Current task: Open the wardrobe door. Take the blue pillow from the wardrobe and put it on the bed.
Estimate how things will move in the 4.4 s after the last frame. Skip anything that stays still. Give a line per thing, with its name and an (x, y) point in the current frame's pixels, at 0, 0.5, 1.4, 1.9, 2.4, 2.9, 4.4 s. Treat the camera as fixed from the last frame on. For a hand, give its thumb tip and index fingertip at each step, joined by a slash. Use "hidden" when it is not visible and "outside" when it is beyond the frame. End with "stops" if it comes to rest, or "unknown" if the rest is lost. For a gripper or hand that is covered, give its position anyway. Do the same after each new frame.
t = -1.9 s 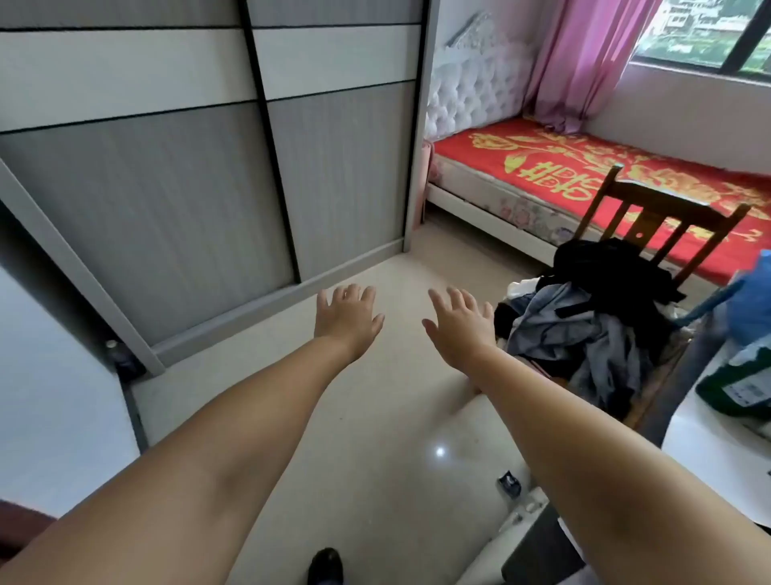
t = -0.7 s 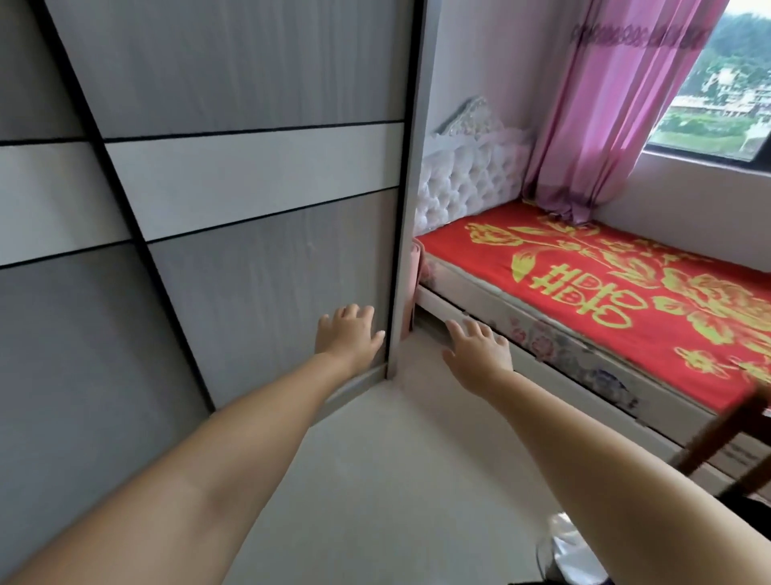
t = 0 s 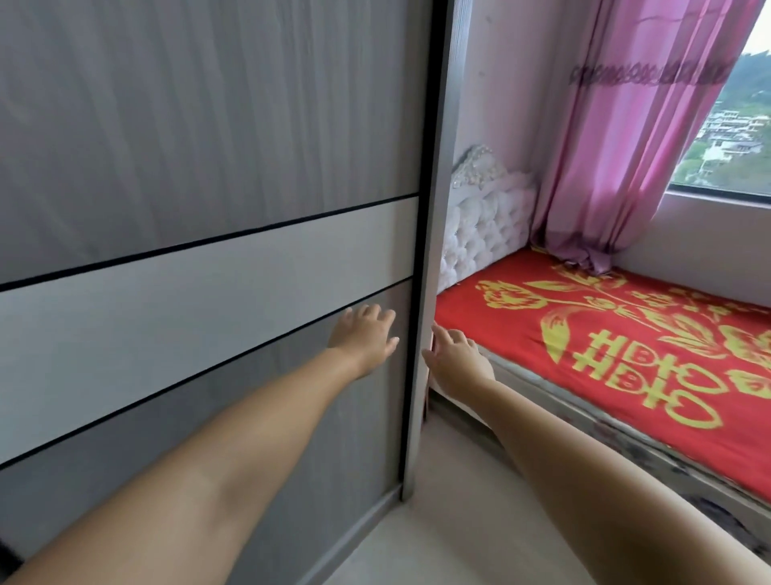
gray sliding wardrobe door with white stripe: (235, 283) (271, 240) (268, 252) (147, 292) outside outside outside
left hand: (395, 335)/(386, 314) (407, 247)/(420, 234) (398, 233)/(398, 228) (329, 251)/(331, 247) (188, 296)/(192, 308) outside/(3, 392) (272, 397)/(270, 394)
right hand: (426, 348)/(435, 324) (397, 257)/(418, 251) (395, 260)/(396, 266) (334, 284)/(337, 294) (206, 331)/(216, 324) (68, 398)/(11, 396) (314, 375)/(315, 361)

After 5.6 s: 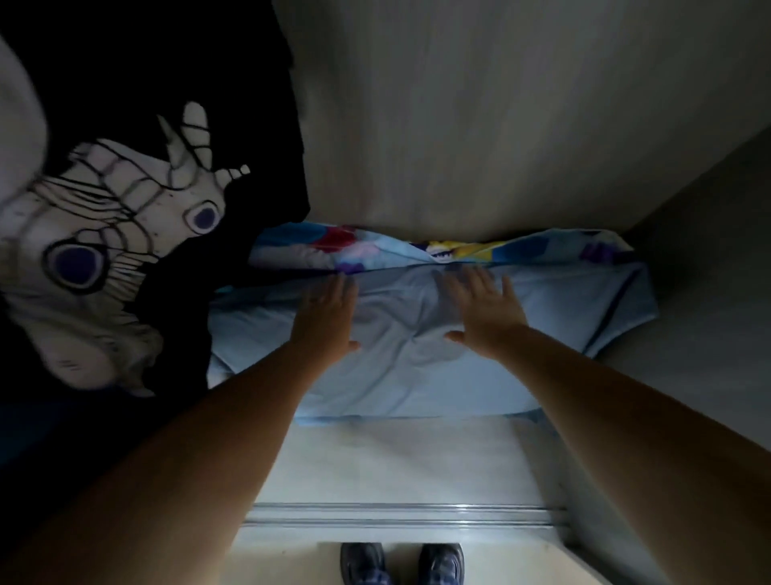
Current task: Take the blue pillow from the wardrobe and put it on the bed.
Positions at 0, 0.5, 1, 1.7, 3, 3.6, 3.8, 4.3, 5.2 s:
blue pillow: (416, 344) (420, 388) (454, 477) outside hidden hidden hidden hidden hidden
left hand: (358, 342)/(351, 275) (372, 383)/(370, 347) (381, 406)/(387, 399) outside unknown
right hand: (442, 329)/(448, 264) (462, 397)/(464, 355) (509, 482)/(505, 458) outside unknown

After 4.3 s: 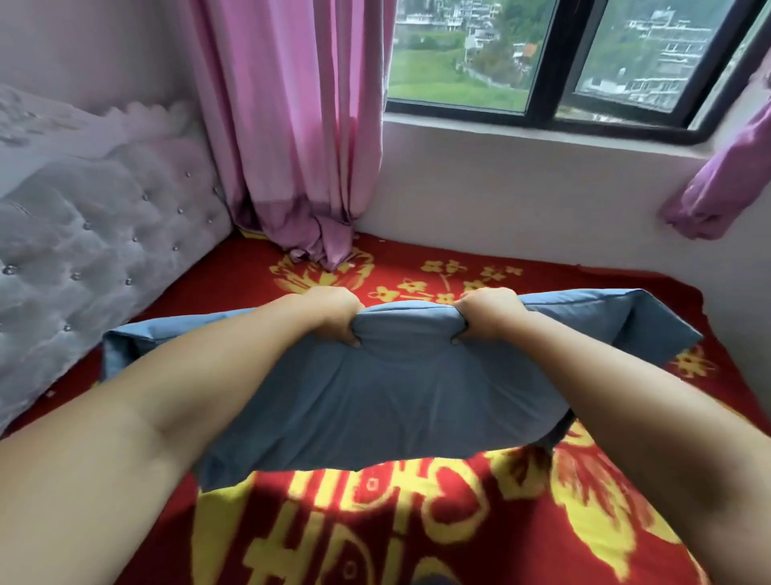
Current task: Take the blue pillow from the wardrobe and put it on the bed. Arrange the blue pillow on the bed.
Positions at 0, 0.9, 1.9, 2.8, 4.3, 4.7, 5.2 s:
blue pillow: (398, 386) (354, 300) (381, 268) (262, 248) (255, 296) (261, 298) (271, 285)
left hand: (358, 346)/(355, 330) (306, 248)/(306, 237) (360, 213)/(356, 210) (214, 204)/(209, 203) (191, 285)/(167, 304) (178, 290)/(174, 306) (196, 284)/(199, 294)
right hand: (450, 336)/(454, 317) (380, 233)/(382, 227) (413, 200)/(413, 194) (259, 177)/(261, 173) (269, 219)/(267, 208) (270, 198)/(276, 204) (284, 193)/(288, 198)

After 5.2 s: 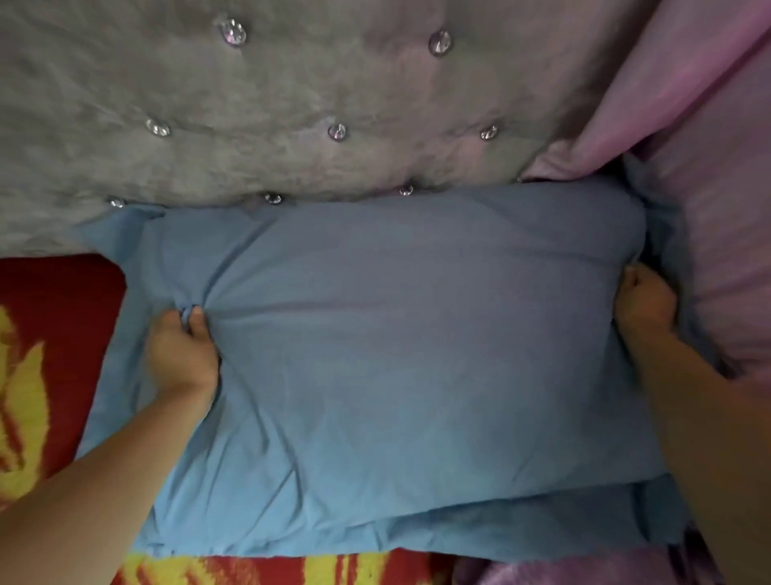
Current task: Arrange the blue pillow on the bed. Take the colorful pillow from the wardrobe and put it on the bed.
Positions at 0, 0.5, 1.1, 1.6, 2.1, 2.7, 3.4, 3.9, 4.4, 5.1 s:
blue pillow: (398, 368) (395, 371) (359, 391) stops
left hand: (191, 310)/(187, 329) (253, 311)/(220, 266) outside unknown
right hand: (632, 273)/(626, 286) (453, 285)/(468, 244) (183, 4)/(304, 38) unknown

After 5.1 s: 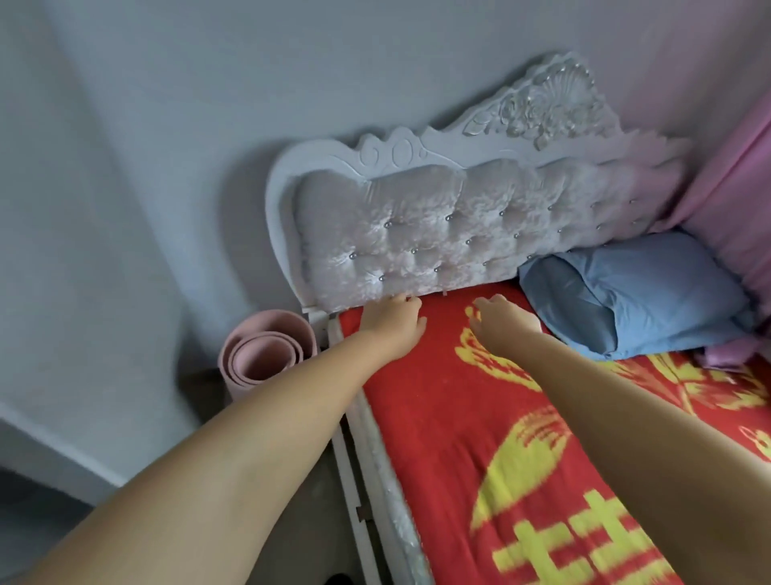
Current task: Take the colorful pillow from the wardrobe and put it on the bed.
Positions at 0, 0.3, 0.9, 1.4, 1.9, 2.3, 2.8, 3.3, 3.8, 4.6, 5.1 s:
colorful patterned pillow: hidden (1, 406) (1, 406) (1, 406) (1, 406) (1, 406) (31, 391) outside outside outside outside
left hand: (423, 315)/(414, 308) (346, 445)/(336, 440) outside outside outside outside (6, 375)/(11, 355) outside outside outside outside
right hand: (476, 318)/(476, 309) (402, 412)/(406, 390) outside outside outside (47, 362)/(57, 338) (72, 372)/(80, 357) (16, 397)/(34, 392) outside outside outside

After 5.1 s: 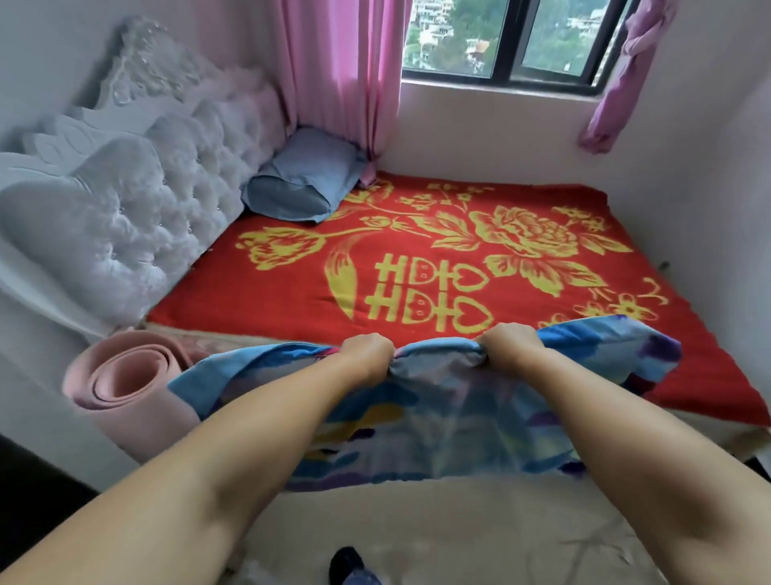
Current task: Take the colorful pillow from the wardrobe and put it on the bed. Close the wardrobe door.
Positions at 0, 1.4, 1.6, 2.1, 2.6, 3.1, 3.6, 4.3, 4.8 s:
colorful patterned pillow: (434, 410) (265, 252) (251, 265) (259, 287) (266, 263) stops
left hand: (380, 363)/(381, 366) (244, 218)/(237, 223) (221, 236)/(213, 236) (230, 248)/(218, 251) (221, 238)/(217, 242) (212, 246)/(203, 243) (234, 222)/(236, 224) (247, 151)/(246, 150) (176, 165)/(169, 162)
right hand: (478, 353)/(481, 360) (276, 192)/(274, 195) (262, 219)/(262, 213) (293, 278)/(306, 285) (298, 242)/(314, 241) (286, 265)/(304, 269) (282, 230)/(293, 231) (281, 159)/(286, 155) (232, 158)/(227, 152)

